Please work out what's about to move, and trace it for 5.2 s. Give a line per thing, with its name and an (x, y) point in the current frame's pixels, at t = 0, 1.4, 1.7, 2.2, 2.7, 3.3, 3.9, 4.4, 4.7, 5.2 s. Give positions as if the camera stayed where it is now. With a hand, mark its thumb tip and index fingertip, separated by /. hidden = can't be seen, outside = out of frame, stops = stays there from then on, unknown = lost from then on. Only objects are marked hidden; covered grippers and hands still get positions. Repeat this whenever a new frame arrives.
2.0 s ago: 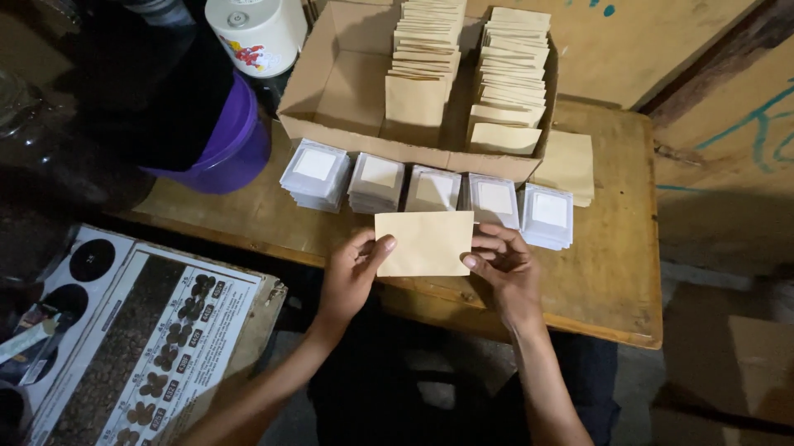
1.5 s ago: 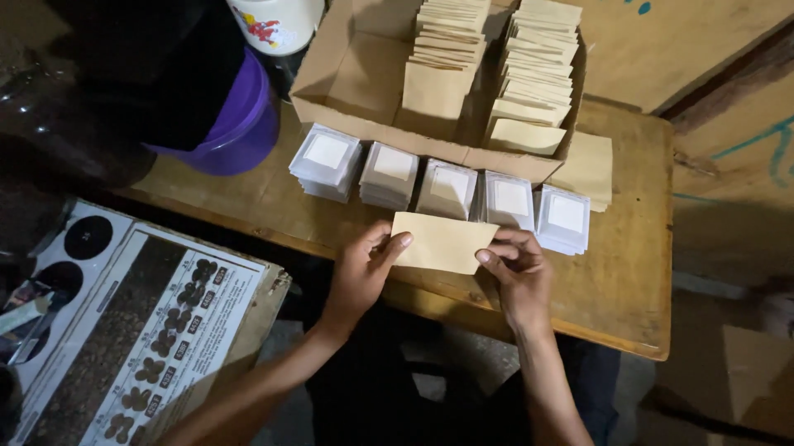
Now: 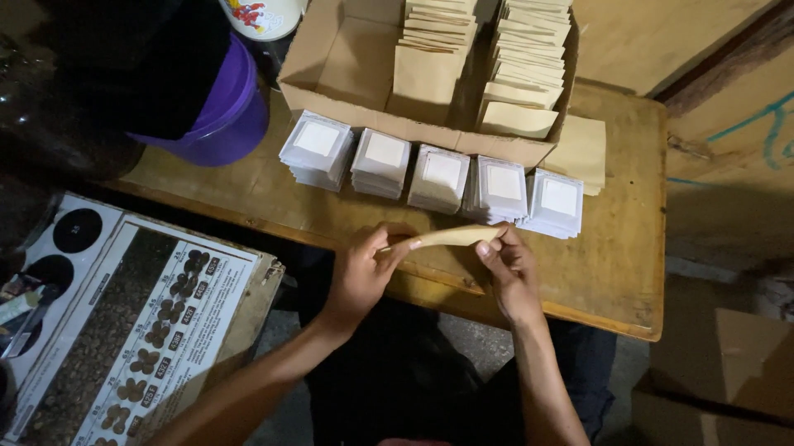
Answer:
tan paper envelope: (454, 237) (460, 223) (442, 236) (434, 231) (393, 231) (390, 221) (379, 217) stops
white filter sachet: (557, 198) (557, 198) (557, 198) (557, 198) (557, 198) (559, 194) (593, 197) (502, 229) (454, 242) (449, 242)
left hand: (417, 248)/(414, 243) (404, 238)/(406, 220) (398, 231)/(399, 219) (396, 250)/(344, 177) (392, 218)/(348, 176) (378, 217)/(349, 173) (355, 210)/(340, 179) (352, 199)/(334, 186) (353, 204)/(339, 196) (364, 211)/(333, 189)
right hand: (482, 240)/(481, 243) (507, 235)/(491, 240) (492, 246)/(481, 257) (449, 277)/(455, 250) (422, 289)/(423, 255) (557, 201)/(584, 198) (578, 208)/(593, 201) (488, 243)/(510, 228) (447, 254)/(464, 242) (447, 252)/(448, 241)

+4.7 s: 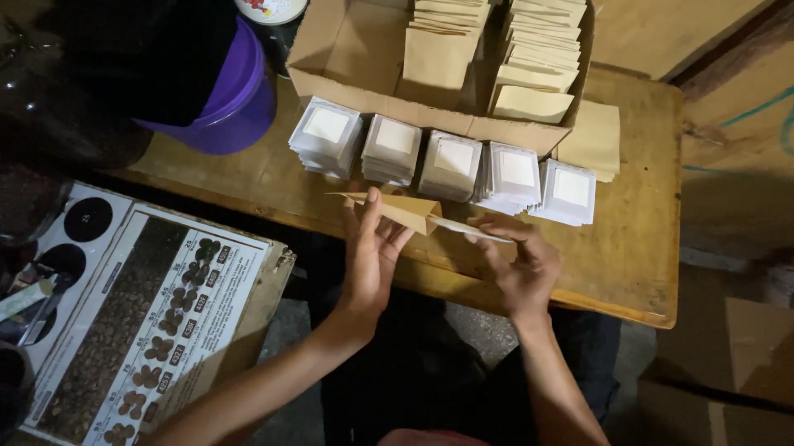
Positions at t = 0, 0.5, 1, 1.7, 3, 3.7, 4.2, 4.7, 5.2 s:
tan paper envelope: (392, 207) (394, 206) (397, 216) (426, 214) (456, 236) (463, 66) (439, 63) stops
left hand: (371, 189)/(353, 183) (384, 196)/(349, 175) (384, 204)/(357, 194) (377, 198)/(352, 188) (436, 224)/(429, 219) (433, 49)/(430, 31) (391, 43)/(412, 53) (387, 42)/(401, 33) (404, 56)/(400, 27)
right hand: (466, 240)/(484, 229) (466, 239)/(468, 227) (452, 239)/(465, 230) (467, 240)/(480, 204) (463, 217)/(470, 210) (507, 41)/(517, 42) (484, 47)/(469, 41) (487, 56)/(472, 36) (540, 14)/outside

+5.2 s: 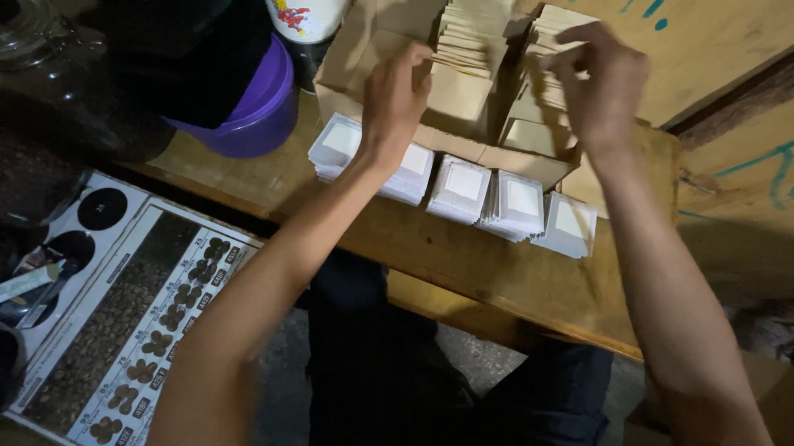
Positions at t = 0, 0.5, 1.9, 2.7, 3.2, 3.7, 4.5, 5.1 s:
tan paper envelope: (586, 183) (586, 183) (523, 216) (501, 217) (473, 233) stops
left hand: (429, 80)/(428, 54) (449, 159)/(444, 137) (476, 221)/(467, 225) (462, 211)/(445, 220) (438, 234)/(416, 241) (438, 231)/(413, 244) (446, 239)/(427, 238) (441, 231)/(429, 240)
right hand: (558, 55)/(558, 40) (675, 153)/(669, 163) (496, 229)/(507, 232) (515, 236)/(536, 219) (499, 242)/(523, 236) (491, 247)/(511, 236) (502, 238)/(499, 247) (510, 249)/(501, 246)

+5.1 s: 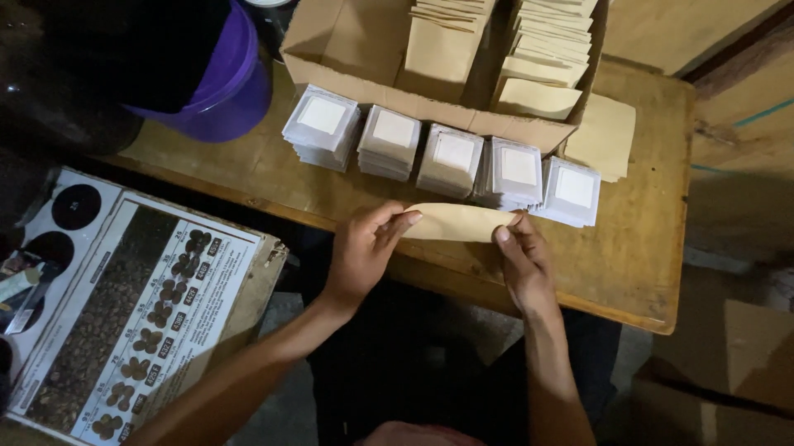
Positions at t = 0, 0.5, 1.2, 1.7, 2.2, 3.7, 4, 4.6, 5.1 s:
tan paper envelope: (457, 223) (466, 218) (476, 212) (469, 211) (422, 226) (350, 202) (352, 207) (357, 207) (359, 212)
white filter sachet: (573, 187) (573, 187) (573, 187) (573, 187) (573, 187) (587, 206) (493, 221) (441, 224) (435, 230)
left hand: (423, 219)/(412, 229) (420, 226)/(410, 207) (423, 235)/(420, 220) (410, 212)/(412, 203) (438, 285)/(370, 171) (351, 215)/(320, 165) (365, 201)/(311, 181) (370, 195)/(312, 194) (384, 207)/(314, 196)
right hand: (502, 231)/(492, 228) (508, 230)/(493, 229) (524, 214)/(505, 209) (511, 223)/(496, 215) (446, 282)/(440, 254) (584, 218)/(603, 210) (487, 231)/(510, 217) (422, 232)/(427, 229) (412, 236)/(421, 229)

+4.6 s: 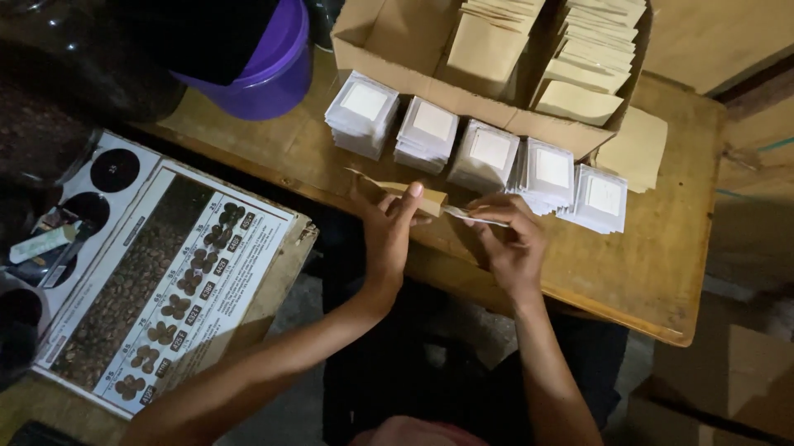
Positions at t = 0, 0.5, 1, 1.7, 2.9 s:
tan paper envelope: (402, 191) (404, 195) (400, 194) (431, 191) (471, 263)
white filter sachet: (475, 217) (468, 223) (454, 220) hidden hidden
left hand: (421, 178)/(355, 176) (434, 191)/(358, 177) (425, 185)/(350, 178) (427, 192)/(383, 180) (480, 245)/(482, 239)
right hand: (463, 220)/(469, 217) (454, 223)/(466, 216) (453, 225)/(480, 198) (457, 223)/(482, 170) (496, 268)/(479, 206)

